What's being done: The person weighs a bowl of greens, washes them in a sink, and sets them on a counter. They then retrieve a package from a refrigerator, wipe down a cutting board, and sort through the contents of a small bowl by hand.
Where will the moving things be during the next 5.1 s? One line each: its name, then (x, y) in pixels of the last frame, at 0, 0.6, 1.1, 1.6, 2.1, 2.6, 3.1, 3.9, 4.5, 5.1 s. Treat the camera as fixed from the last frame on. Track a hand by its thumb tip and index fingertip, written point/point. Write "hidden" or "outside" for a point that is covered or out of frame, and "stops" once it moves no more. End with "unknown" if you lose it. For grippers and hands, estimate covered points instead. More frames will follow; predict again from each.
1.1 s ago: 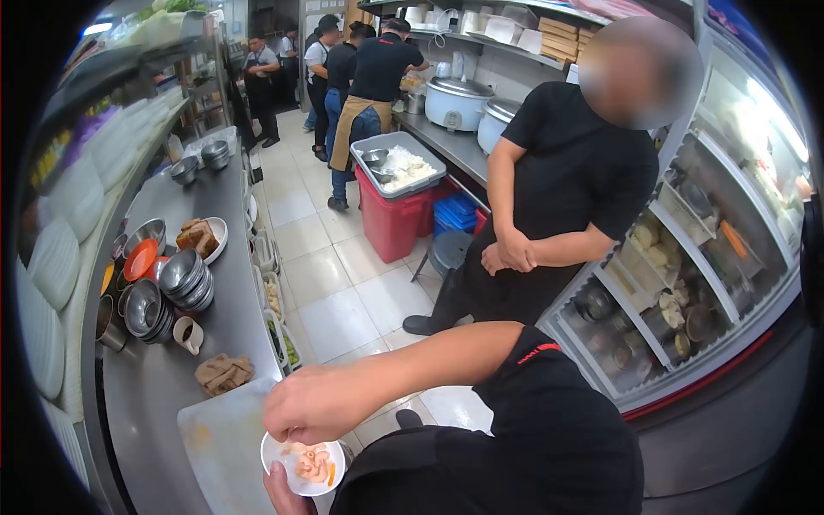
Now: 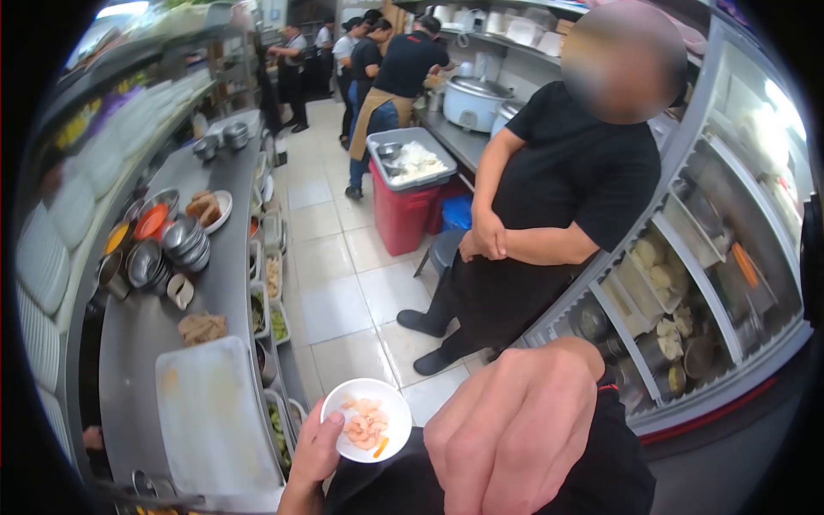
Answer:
small white bowl of shrimp: (366, 420) (403, 450) (305, 481) (290, 508) (309, 510) outside outside outside outside outside
left hand: (336, 412)/(347, 398) (372, 452)/(376, 430) (268, 486)/(281, 463) (261, 509)/(270, 489) (272, 507)/(288, 489) outside/(304, 502) outside outside outside outside
right hand: outside (526, 476)/(512, 461) (340, 479)/(310, 466) (298, 514)/(296, 508) (294, 509)/(296, 506) outside unknown

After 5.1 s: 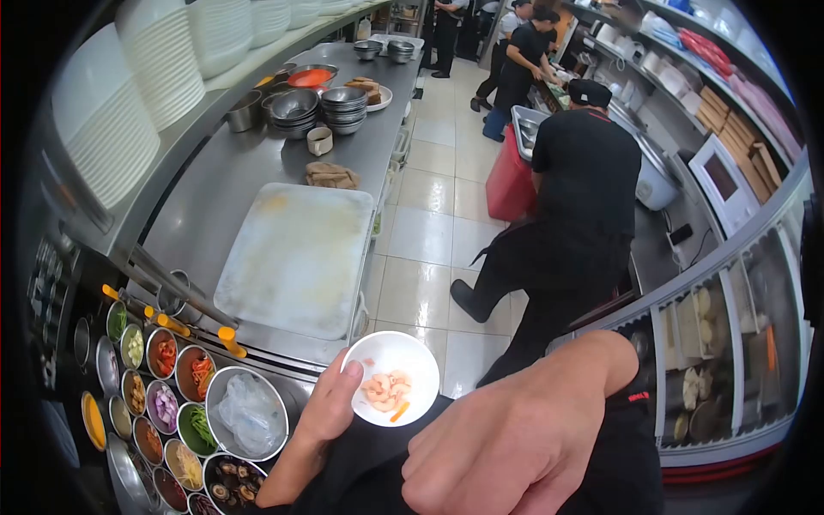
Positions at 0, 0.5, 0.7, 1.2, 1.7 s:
small white bowl of shrimp: (390, 379) (380, 361) (388, 361) (387, 355) (373, 355)
left hand: (355, 362)/(373, 352) (345, 343)/(366, 341) (359, 341)/(378, 338) (357, 340)/(370, 337) (339, 341)/(363, 342)
right hand: outside (409, 391)/(387, 356) (401, 377)/(385, 353) (399, 378)/(381, 369) (391, 398)/(362, 396)

